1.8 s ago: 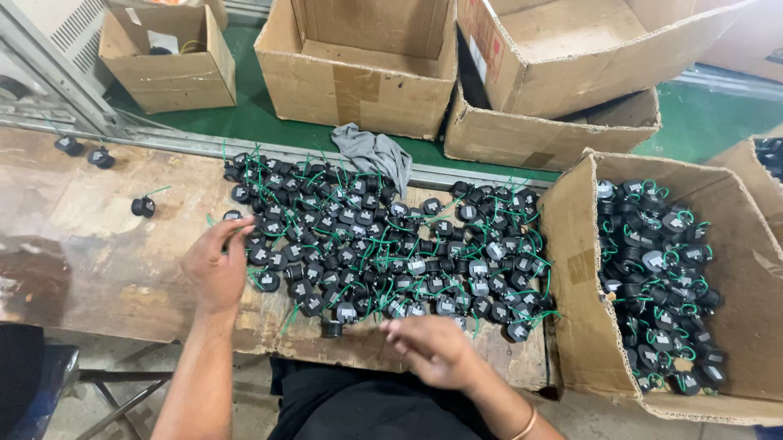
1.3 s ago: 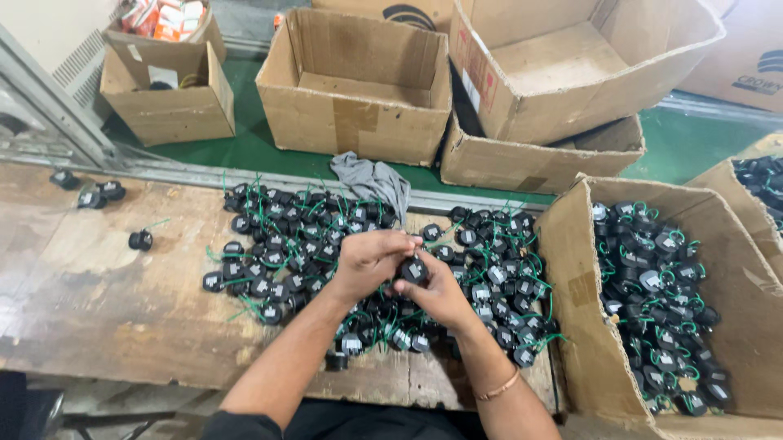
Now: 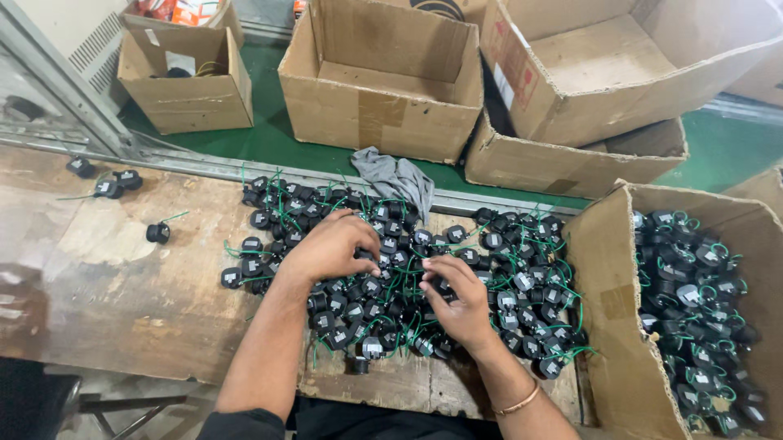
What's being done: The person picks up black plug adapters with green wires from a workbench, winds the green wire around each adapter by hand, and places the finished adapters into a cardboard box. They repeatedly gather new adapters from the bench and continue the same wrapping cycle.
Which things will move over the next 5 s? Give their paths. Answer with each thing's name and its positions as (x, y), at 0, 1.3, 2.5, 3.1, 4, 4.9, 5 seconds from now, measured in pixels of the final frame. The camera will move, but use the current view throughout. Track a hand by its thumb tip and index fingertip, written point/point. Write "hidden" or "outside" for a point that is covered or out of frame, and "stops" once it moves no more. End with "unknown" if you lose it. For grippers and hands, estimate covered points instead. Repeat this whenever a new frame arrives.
black plug adapter with green wire: (442, 288) (463, 280) hidden hidden hidden hidden hidden
black plug adapter with green wire: hidden hidden (416, 294) (442, 295) hidden hidden (498, 284)
black plug adapter with green wire: hidden hidden hidden hidden (424, 292) (457, 302) (513, 308)
left hand: (373, 272)/(372, 259) (367, 278)/(379, 272) (421, 291)/(416, 274) (377, 288)/(379, 278) (415, 273)/(425, 269) (396, 300)/(399, 267) (387, 305)/(396, 275)
right hand: (423, 283)/(426, 265) (442, 281)/(456, 252) (406, 302)/(420, 276) (422, 291)/(423, 274) (410, 308)/(417, 279) (429, 297)/(456, 283) (478, 292)/(506, 287)

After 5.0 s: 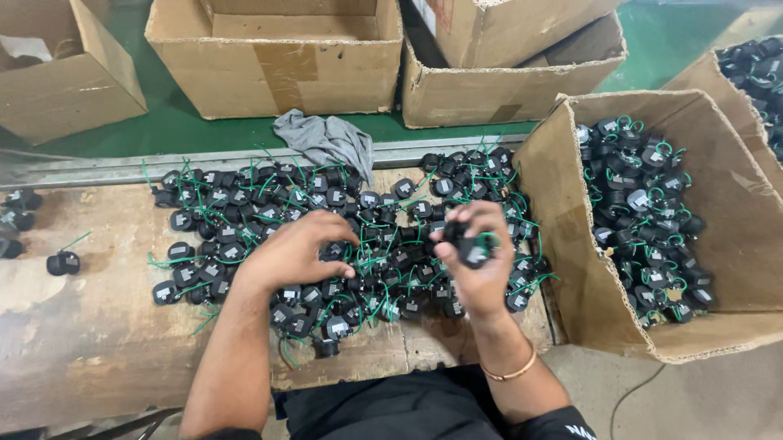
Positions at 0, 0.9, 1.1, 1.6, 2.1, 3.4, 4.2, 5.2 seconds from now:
black plug adapter with green wire: hidden hidden hidden hidden hidden (371, 266) (378, 251) (388, 247)
left hand: (351, 275)/(354, 242) (337, 235)/(343, 228) (337, 229)/(341, 231) (340, 253)/(345, 228) (339, 261)/(349, 250) (356, 248)/(354, 239) (375, 243)/(371, 236) (377, 238)/(380, 216)
right hand: (437, 244)/(464, 232) (391, 242)/(388, 206) (348, 276)/(353, 222) (366, 250)/(361, 228) (367, 249)/(366, 239) (352, 284)/(359, 248) (367, 249)/(374, 228) (374, 251)/(377, 226)

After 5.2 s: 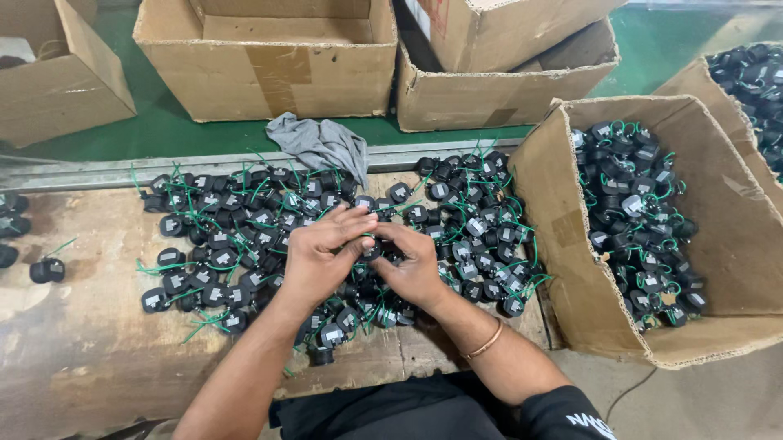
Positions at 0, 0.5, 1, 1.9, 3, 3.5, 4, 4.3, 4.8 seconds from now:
black plug adapter with green wire: (383, 252) (407, 231) (396, 235) hidden hidden hidden hidden hidden hidden
black plug adapter with green wire: hidden hidden hidden (377, 252) (397, 243) hidden hidden hidden hidden
black plug adapter with green wire: hidden hidden hidden hidden hidden (358, 265) (374, 259) stops
left hand: (372, 242)/(375, 220) (333, 214)/(338, 192) (321, 225)/(322, 214) (366, 251)/(354, 242) (338, 267)/(345, 258) (341, 239)/(341, 232) (361, 260)/(362, 249) (375, 256)/(357, 244) (368, 263)/(350, 249)
right hand: (369, 256)/(372, 230) (386, 234)/(405, 199) (378, 236)/(375, 214) (356, 267)/(363, 237) (376, 239)/(372, 232) (360, 267)/(368, 225) (357, 272)/(361, 243) (359, 269)/(363, 242) (359, 263)/(369, 243)

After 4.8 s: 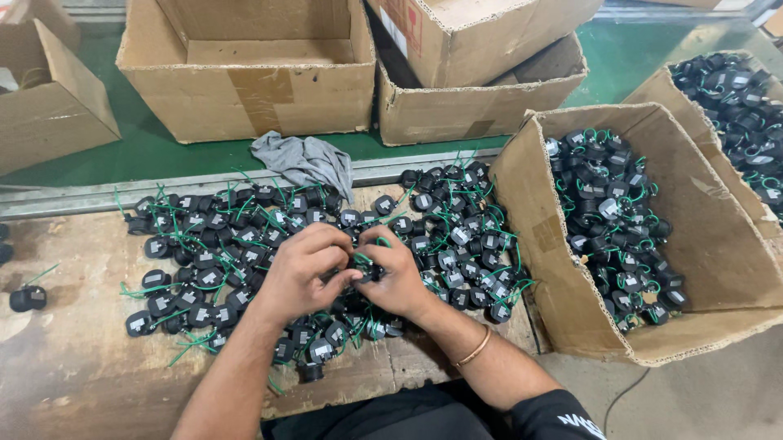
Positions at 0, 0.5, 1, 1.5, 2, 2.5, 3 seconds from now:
black plug adapter with green wire: (365, 269) (391, 265) (395, 267) (368, 296) (379, 282) (551, 175) hidden
black plug adapter with green wire: hidden hidden (336, 259) (344, 286) (355, 272) (512, 185) hidden
left hand: (357, 276)/(337, 262) (341, 299)/(350, 287) (324, 254)/(339, 249) (336, 251)/(342, 250) (358, 259)/(342, 249) (330, 233)/(321, 204) (291, 218)/(295, 189)
right hand: (348, 276)/(357, 256) (356, 265)/(371, 251) (360, 266)/(370, 235) (340, 308)/(344, 269) (351, 283)/(353, 253) (535, 191)/(544, 170) (598, 207)/(632, 168)

